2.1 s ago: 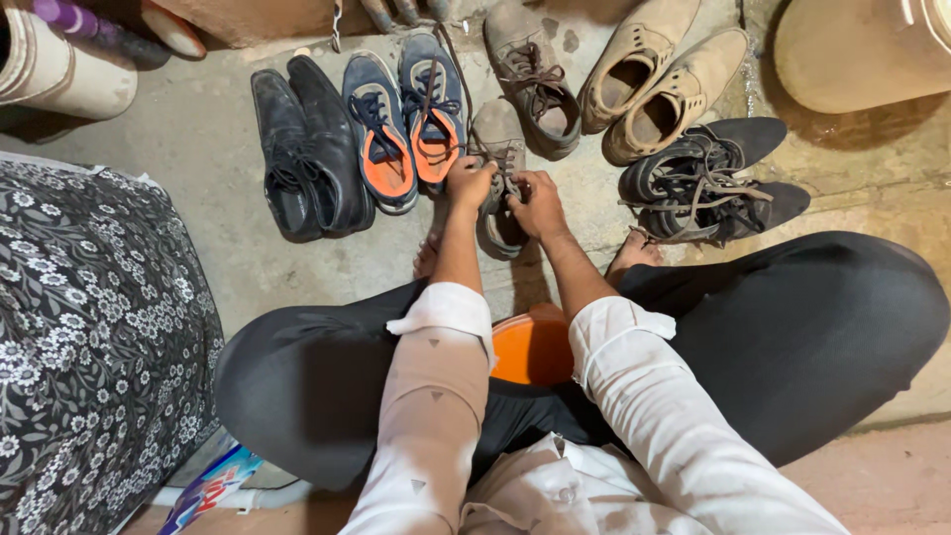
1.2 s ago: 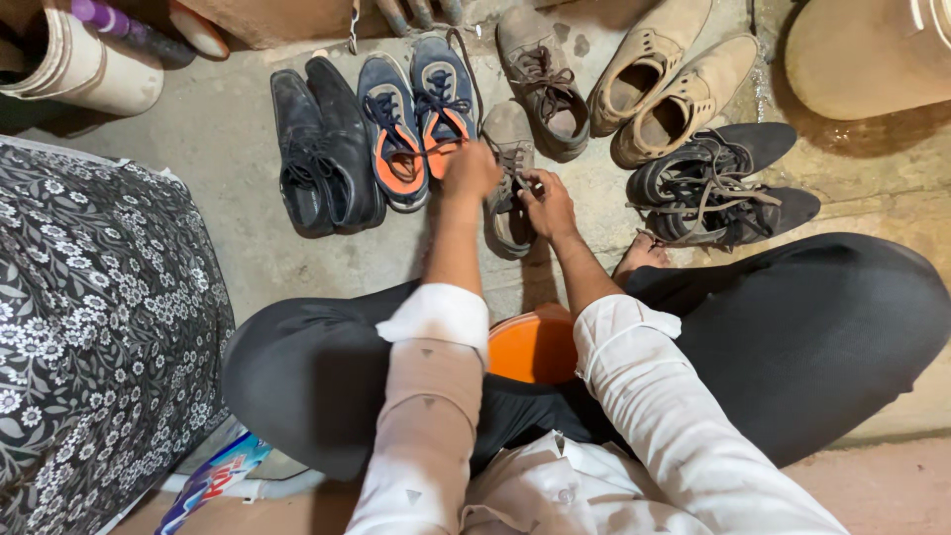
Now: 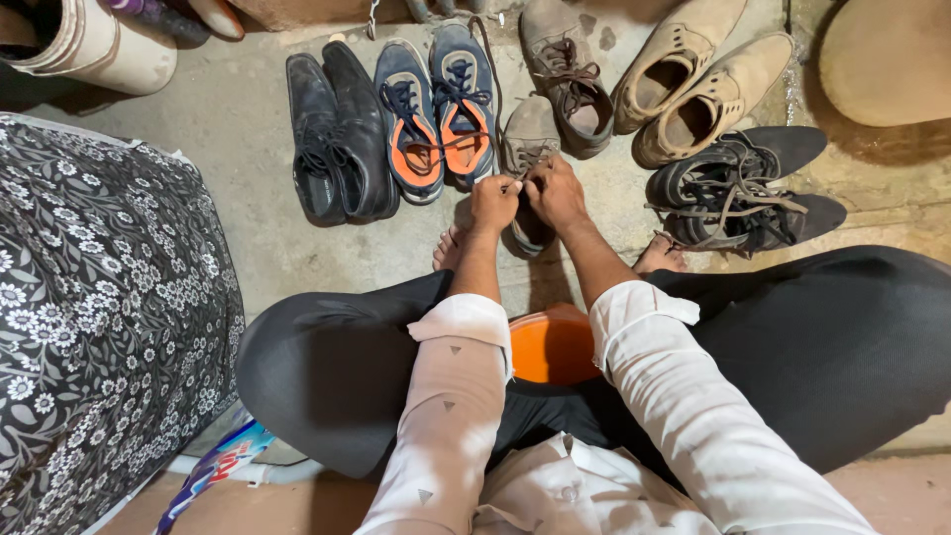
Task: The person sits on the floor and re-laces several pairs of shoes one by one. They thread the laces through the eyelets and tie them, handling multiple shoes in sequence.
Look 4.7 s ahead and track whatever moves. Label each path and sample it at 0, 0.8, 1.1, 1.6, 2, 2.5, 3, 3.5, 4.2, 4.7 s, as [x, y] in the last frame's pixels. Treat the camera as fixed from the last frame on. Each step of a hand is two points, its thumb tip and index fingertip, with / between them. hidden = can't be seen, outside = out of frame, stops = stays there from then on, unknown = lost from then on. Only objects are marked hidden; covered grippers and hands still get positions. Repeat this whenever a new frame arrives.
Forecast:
brown shoelace: [517, 165] [517, 166] [520, 166] [522, 166] [519, 166] [538, 169] [527, 166] [554, 172] [541, 173] [539, 171]
left hand: [519, 182]/[516, 181] [521, 181]/[517, 181] [518, 181]/[515, 183] [520, 182]/[516, 182] [519, 181]/[516, 180] [516, 181]/[513, 182] [517, 181]/[514, 182] [515, 182]/[513, 182] [525, 178]/[523, 175] [538, 182]/[532, 163]
right hand: [530, 184]/[534, 177] [527, 184]/[529, 171] [544, 170]/[548, 167] [538, 180]/[545, 168] [530, 184]/[533, 177] [564, 165]/[572, 158] [533, 179]/[536, 176] [624, 133]/[621, 137] [548, 192]/[562, 184] [551, 184]/[556, 183]

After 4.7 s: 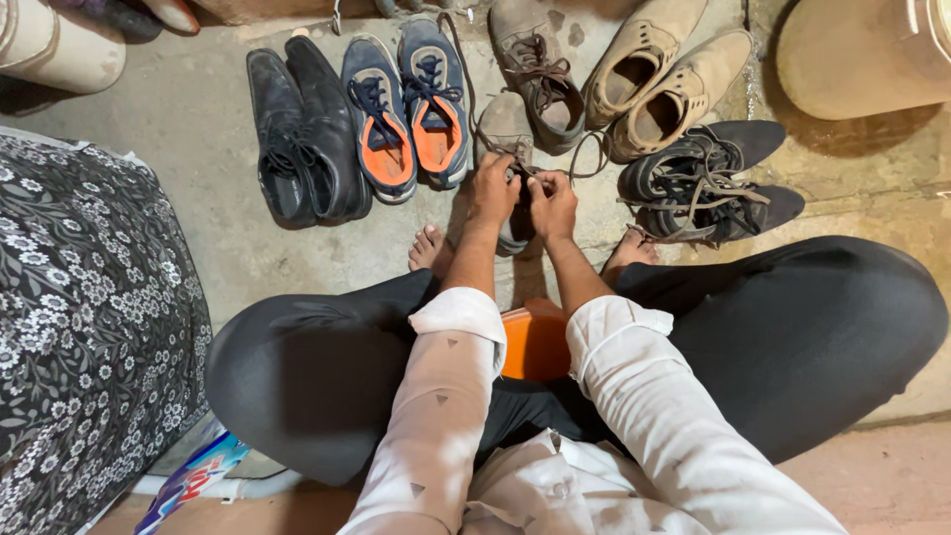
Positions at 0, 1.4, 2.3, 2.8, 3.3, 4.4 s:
brown shoelace: [519, 166] [527, 162] [527, 166] [520, 162] [516, 158] [493, 155]
left hand: [518, 177]/[512, 159] [518, 172]/[516, 170] [522, 180]/[518, 172] [500, 160]/[494, 160] [521, 171]/[517, 160] [444, 108]/[442, 114]

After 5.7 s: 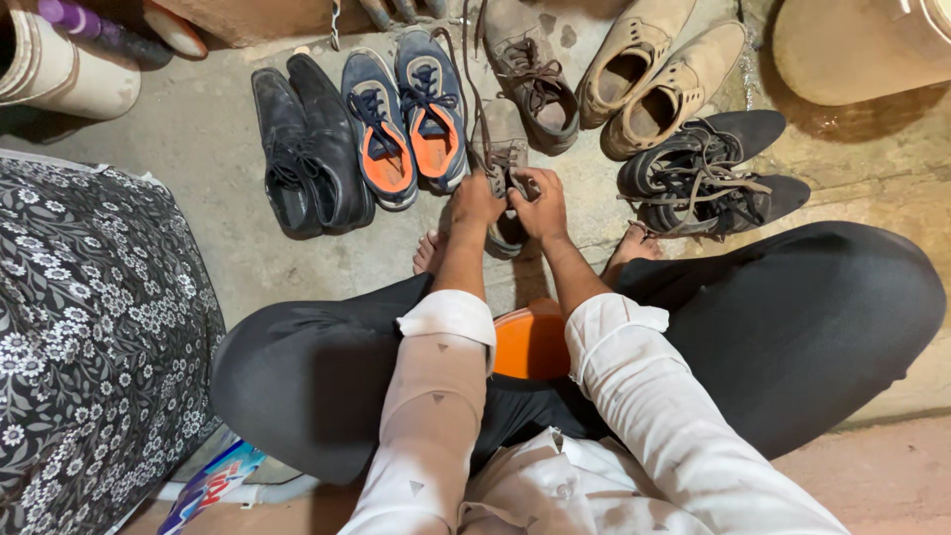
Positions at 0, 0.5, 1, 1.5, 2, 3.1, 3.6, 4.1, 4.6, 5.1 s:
brown shoelace: [492, 160] [494, 163] [498, 164] [498, 163] [499, 159] [508, 161] [535, 168] [515, 163] [511, 161] [502, 162]
left hand: [505, 198]/[485, 184] [495, 181]/[492, 184] stops
right hand: [514, 190]/[521, 175] [505, 184]/[507, 172] [509, 173]/[516, 170] [507, 181]/[512, 162] [501, 183]/[502, 172] [501, 184]/[503, 177] [595, 157]/[595, 158] [502, 185]/[504, 173] [530, 147]/[531, 153] [506, 171]/[510, 161]

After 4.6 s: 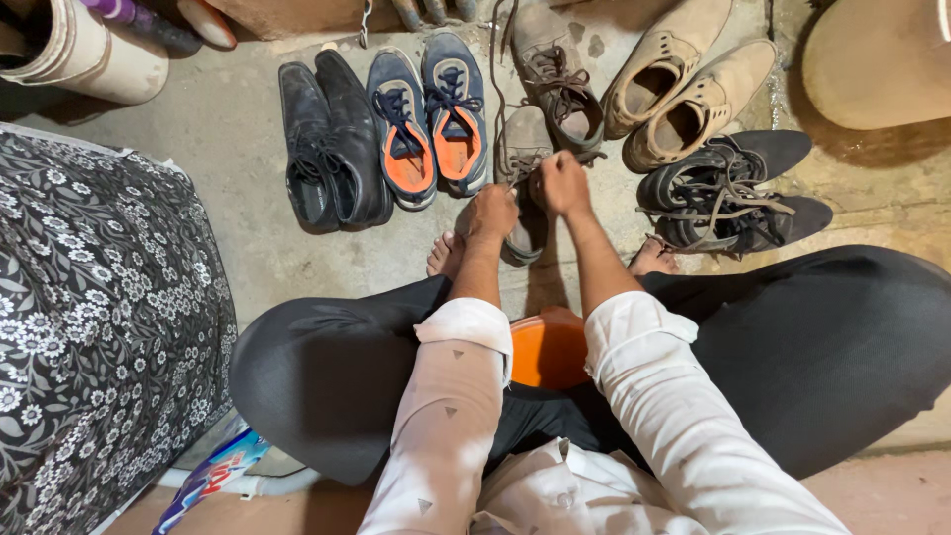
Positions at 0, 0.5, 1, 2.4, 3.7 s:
left hand: [514, 190]/[509, 195] [514, 190]/[510, 194] [514, 190]/[509, 194] [529, 179]/[526, 169] [540, 184]/[538, 176]
right hand: [551, 155]/[551, 162] [526, 178]/[530, 168] [525, 187]/[531, 174] [544, 189]/[549, 184] [550, 189]/[554, 186]

